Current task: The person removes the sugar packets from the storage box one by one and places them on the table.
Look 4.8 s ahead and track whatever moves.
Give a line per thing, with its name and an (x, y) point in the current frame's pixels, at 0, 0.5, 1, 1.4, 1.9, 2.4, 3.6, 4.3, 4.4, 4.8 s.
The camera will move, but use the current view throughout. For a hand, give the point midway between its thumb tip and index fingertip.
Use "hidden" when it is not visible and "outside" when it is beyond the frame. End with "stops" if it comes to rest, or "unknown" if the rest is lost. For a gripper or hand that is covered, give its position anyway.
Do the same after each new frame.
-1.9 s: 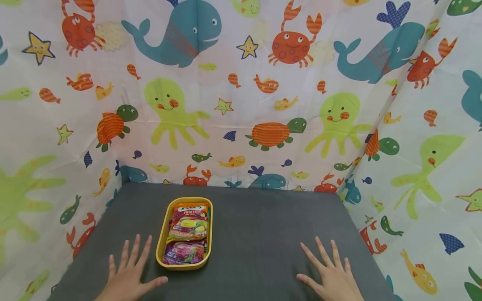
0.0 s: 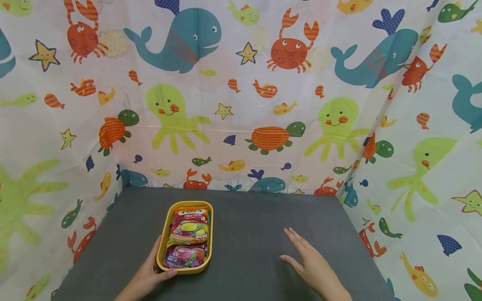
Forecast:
right hand: (282, 242) (275, 239) (263, 231) (257, 229) (250, 225) (240, 222) (216, 221) (205, 221) (205, 221) (200, 218)

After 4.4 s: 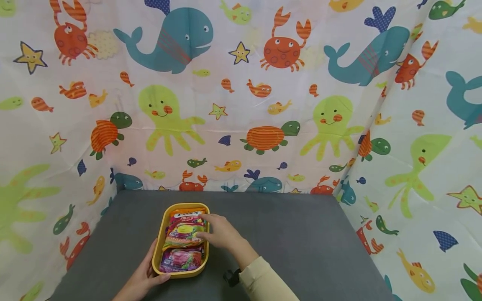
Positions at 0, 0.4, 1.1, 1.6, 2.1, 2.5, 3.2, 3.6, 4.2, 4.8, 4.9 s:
orange Fox's Fruits candy packet: (185, 228) (185, 228) (185, 228) (185, 228) (182, 229) (183, 228) (182, 229) (183, 229) (191, 223) (222, 208) (228, 205)
right hand: (200, 223) (196, 221) (188, 222) (186, 222) (187, 223) (190, 224) (190, 221) (192, 222) (202, 215) (234, 200) (240, 198)

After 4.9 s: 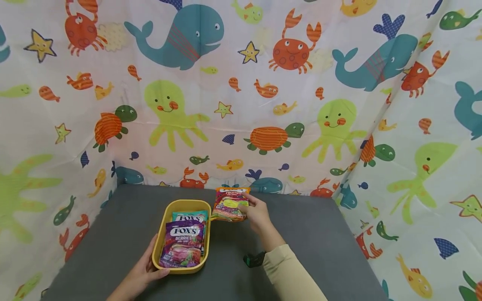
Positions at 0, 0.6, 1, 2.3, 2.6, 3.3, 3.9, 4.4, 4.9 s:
orange Fox's Fruits candy packet: (231, 204) (239, 213) (237, 216) (237, 221) stops
right hand: (242, 197) (250, 205) (248, 209) (246, 217) (247, 216) (234, 207) (215, 208) (204, 210) (194, 219)

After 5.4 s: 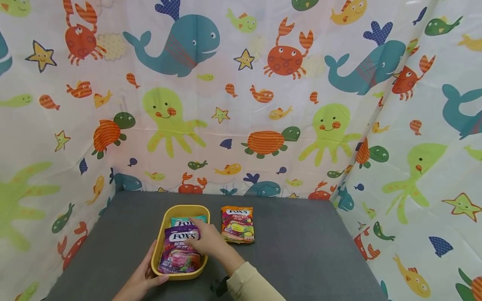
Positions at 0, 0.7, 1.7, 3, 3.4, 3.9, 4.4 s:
right hand: (190, 227) (186, 230) (189, 234) (183, 245) (183, 244) (186, 242) (189, 240)

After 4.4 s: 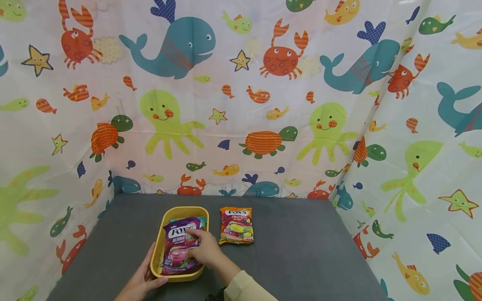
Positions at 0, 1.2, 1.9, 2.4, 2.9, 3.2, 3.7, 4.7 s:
purple Fox's Berries candy packet: (182, 246) (196, 236) (209, 231) (219, 226) (230, 226) (237, 224) (247, 221) (266, 222)
right hand: (188, 241) (205, 230) (219, 224) (229, 220) (238, 220) (246, 219) (256, 217) (274, 217)

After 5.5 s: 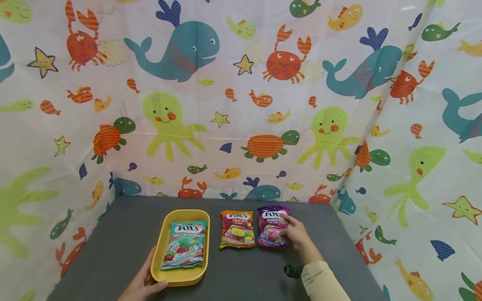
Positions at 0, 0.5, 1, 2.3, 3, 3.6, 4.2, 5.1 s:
right hand: (281, 223) (282, 223) (285, 222) (270, 218) (241, 217) (218, 220) (201, 227) (189, 232)

